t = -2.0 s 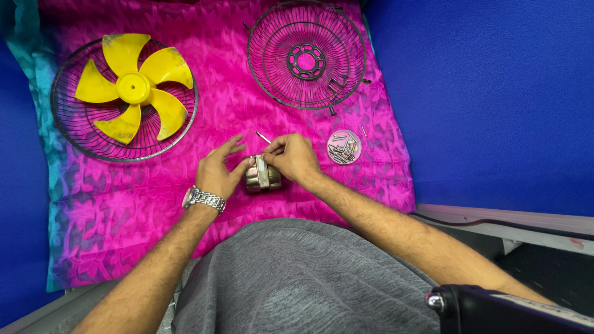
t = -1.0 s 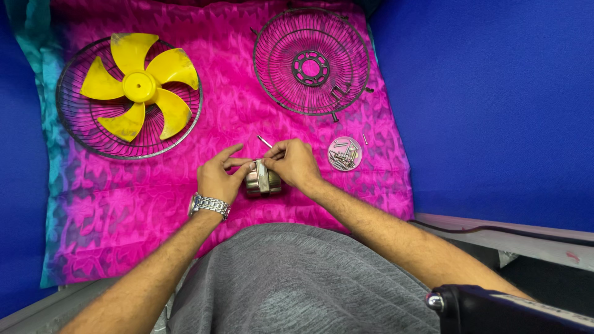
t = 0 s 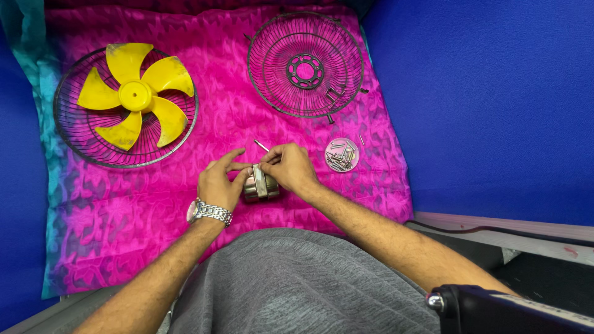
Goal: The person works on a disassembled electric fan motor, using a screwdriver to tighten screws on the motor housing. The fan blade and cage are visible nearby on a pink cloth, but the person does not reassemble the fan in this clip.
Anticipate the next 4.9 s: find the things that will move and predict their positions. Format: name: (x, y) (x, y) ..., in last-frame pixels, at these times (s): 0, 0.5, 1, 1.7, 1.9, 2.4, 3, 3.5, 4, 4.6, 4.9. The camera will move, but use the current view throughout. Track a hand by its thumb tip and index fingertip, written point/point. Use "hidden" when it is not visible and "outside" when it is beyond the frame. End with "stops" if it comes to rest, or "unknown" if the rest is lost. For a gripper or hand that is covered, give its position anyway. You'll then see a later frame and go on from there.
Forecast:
left hand: (249, 170)/(242, 148) (249, 169)/(241, 147) (250, 170)/(238, 146) (248, 171)/(243, 152) (248, 171)/(241, 153) (248, 171)/(233, 148) (247, 172)/(229, 148) (247, 173)/(236, 155) (247, 171)/(234, 149) (246, 173)/(236, 154) (246, 171)/(243, 152)

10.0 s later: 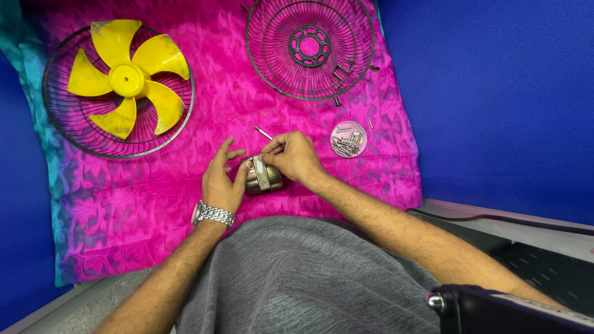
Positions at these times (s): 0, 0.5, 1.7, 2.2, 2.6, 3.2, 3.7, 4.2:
left hand: (245, 164)/(231, 137) (246, 163)/(235, 139) (243, 161)/(237, 142) (244, 162)/(238, 143) (244, 163)/(236, 143) (246, 162)/(240, 142) (245, 165)/(240, 144) (244, 161)/(244, 142)

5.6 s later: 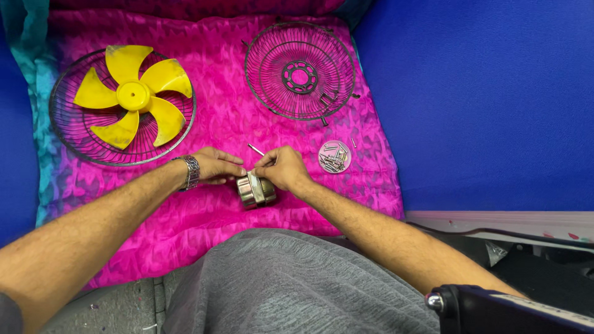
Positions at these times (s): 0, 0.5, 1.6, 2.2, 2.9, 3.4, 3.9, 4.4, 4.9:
metal fan motor: (256, 189) (255, 190) (255, 180) (252, 179) (234, 163) (234, 164) (237, 164) (235, 165) (233, 167)
black and red screwdriver: (259, 152) (259, 152) (259, 152) (272, 162) (304, 147) (287, 164) (296, 156) (289, 159) (281, 163)
left hand: (243, 173)/(244, 166) (241, 176)/(244, 154) (268, 208)/(242, 157) (263, 196)/(237, 165) (242, 185)/(224, 147) (242, 187)/(228, 149) (243, 185)/(232, 147) (243, 185)/(229, 147) (242, 159)/(224, 148)
right hand: (256, 172)/(259, 169) (255, 173)/(259, 170) (308, 175)/(316, 150) (294, 185)/(297, 169) (339, 140)/(334, 151) (321, 154)/(320, 164) (313, 163)/(311, 166) (314, 165)/(310, 167) (305, 172)/(299, 164)

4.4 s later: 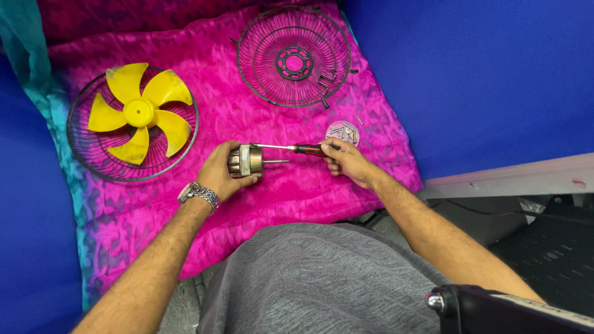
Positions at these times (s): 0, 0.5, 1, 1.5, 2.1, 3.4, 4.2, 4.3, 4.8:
black and red screwdriver: (296, 148) (286, 156) (278, 153) (288, 156) (288, 155) (293, 151) stops
left hand: (256, 179)/(236, 143) (251, 153)/(232, 145) (254, 148)/(239, 147) (247, 147)/(233, 146) (249, 147)/(236, 147) (261, 161)/(237, 147) (260, 185)/(239, 147) stops
right hand: (324, 148)/(320, 150) (316, 156)/(309, 149) (317, 149)/(308, 145) (330, 143)/(319, 146) (328, 144)/(316, 146) (328, 150)/(319, 140) (327, 153)/(319, 140) (328, 150)/(320, 140) (328, 153)/(324, 142)

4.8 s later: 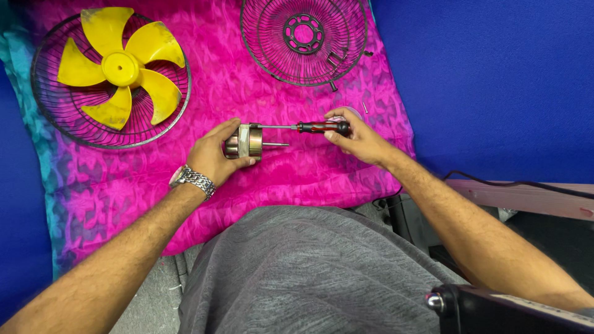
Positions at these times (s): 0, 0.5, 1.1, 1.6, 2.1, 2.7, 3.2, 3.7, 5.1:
right hand: (329, 136)/(326, 124) (327, 129)/(329, 138) (322, 129)/(322, 125) (327, 136)/(328, 123) (333, 131)/(326, 116) (328, 135)/(319, 126) (325, 132)/(320, 124) (327, 134)/(325, 120) (324, 127)/(320, 118)

